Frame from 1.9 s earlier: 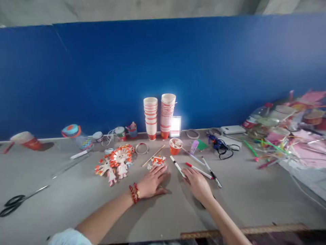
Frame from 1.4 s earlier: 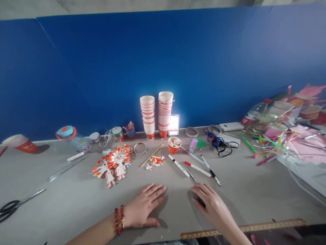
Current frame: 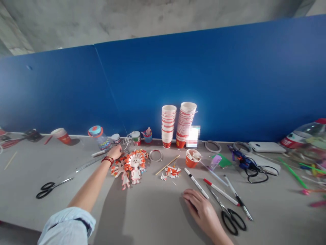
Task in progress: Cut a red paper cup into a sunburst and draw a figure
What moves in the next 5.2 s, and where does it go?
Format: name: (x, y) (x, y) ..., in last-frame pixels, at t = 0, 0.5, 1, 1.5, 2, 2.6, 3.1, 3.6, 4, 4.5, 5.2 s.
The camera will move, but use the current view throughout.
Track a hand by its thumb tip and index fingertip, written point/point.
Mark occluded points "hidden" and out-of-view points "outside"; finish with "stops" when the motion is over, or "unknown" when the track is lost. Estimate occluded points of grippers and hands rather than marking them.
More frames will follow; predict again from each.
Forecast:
left hand: (123, 151)/(122, 148) (124, 148)/(123, 145) (141, 121)/(142, 120) unknown

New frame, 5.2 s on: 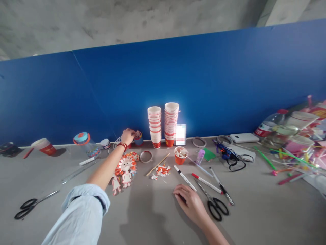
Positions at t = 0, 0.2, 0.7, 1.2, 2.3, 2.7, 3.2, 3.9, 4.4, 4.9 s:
small paper doll cutout: (138, 134) (135, 135) (135, 130) (173, 191) (166, 188) (181, 181) stops
pile of paper sunburst figures: (125, 169) (125, 169) (125, 169) (125, 169) (125, 169) (125, 169) (119, 166) (121, 167) (122, 169) (122, 169)
left hand: (136, 133)/(135, 131) (136, 134)/(135, 131) (133, 129)/(133, 128) (171, 186)/(169, 190) (165, 210)/(167, 190) (139, 194)/(143, 187) (126, 180)/(129, 176) (133, 173)/(135, 174) (114, 194)/(115, 201) (153, 110)/(153, 113)
right hand: (178, 194)/(174, 197) (178, 193)/(174, 196) (178, 193)/(174, 196) (184, 189)/(181, 189) (171, 194)/(167, 193) (167, 194)/(161, 193) (168, 192)/(164, 194) (169, 191)/(165, 194) (168, 191)/(165, 195) (172, 189)/(168, 192)

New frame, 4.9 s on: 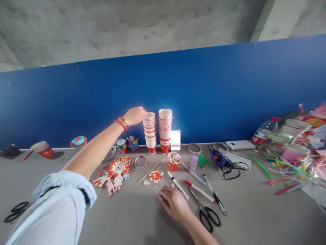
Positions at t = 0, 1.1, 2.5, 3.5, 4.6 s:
red paper cup: (149, 118) (143, 105) (155, 195) (155, 199) (154, 185)
left hand: (147, 116)/(147, 118) (132, 105)/(135, 104) (154, 198)/(156, 182) (148, 189)/(160, 189) (144, 181)/(148, 174)

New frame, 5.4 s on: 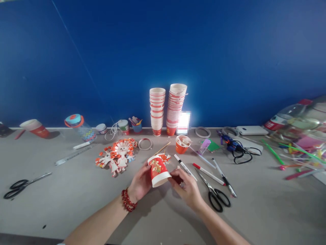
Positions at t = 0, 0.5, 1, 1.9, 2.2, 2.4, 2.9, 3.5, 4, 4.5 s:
red paper cup: (158, 171) (159, 175) (152, 174) (155, 174) (155, 173) (154, 172) (144, 163) (150, 166) (152, 168) (154, 169)
black-handled scissors: (212, 191) (212, 191) (212, 191) (212, 193) (223, 199) (207, 196) (159, 206) (161, 196) stops
left hand: (152, 165)/(155, 160) (153, 167)/(161, 165) (147, 162)/(156, 165) (152, 166)/(157, 163) (149, 163)/(158, 161) (146, 162)/(157, 157) (136, 156)/(145, 151) (140, 157)/(147, 149) (142, 159)/(147, 151) (145, 160)/(150, 152)
right hand: (171, 178)/(170, 179) (173, 180)/(172, 182) (184, 172)/(183, 175) (221, 202)/(221, 202) (226, 205)/(225, 206) (215, 207)/(205, 204) (165, 225)/(165, 216) (164, 210)/(165, 207) (161, 210)/(165, 207) (160, 209)/(165, 207)

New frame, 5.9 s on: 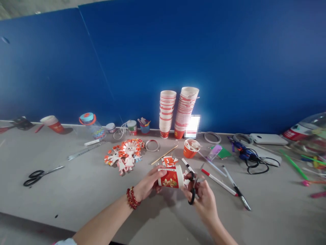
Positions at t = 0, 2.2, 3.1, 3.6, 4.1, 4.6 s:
red paper cup: (171, 177) hidden (157, 169) stops
black-handled scissors: (194, 182) (172, 196) (169, 204) stops
small paper doll cutout: (187, 179) (187, 179) (188, 179) (181, 176) (163, 173) (163, 174)
right hand: (180, 189)/(187, 179) (177, 203)/(178, 196) (194, 181)/(198, 188) (184, 178)/(188, 185) (165, 176)/(170, 183) (166, 176)/(170, 183)

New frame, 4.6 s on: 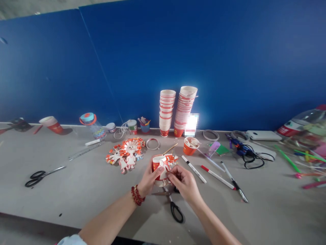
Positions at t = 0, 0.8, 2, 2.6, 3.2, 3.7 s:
black-handled scissors: (171, 199) (171, 199) (171, 199) (183, 193) (175, 197) (173, 193)
small paper doll cutout: (165, 170) (164, 171) (158, 167) (157, 167) (155, 168) (157, 171)
left hand: (163, 167)/(162, 157) (165, 167)/(162, 158) (159, 161)/(158, 156) unknown
right hand: (167, 173)/(172, 179) (168, 172)/(173, 180) (176, 199)/(179, 192) (188, 200)/(188, 200) (179, 206)/(177, 208) (175, 202)/(175, 203)

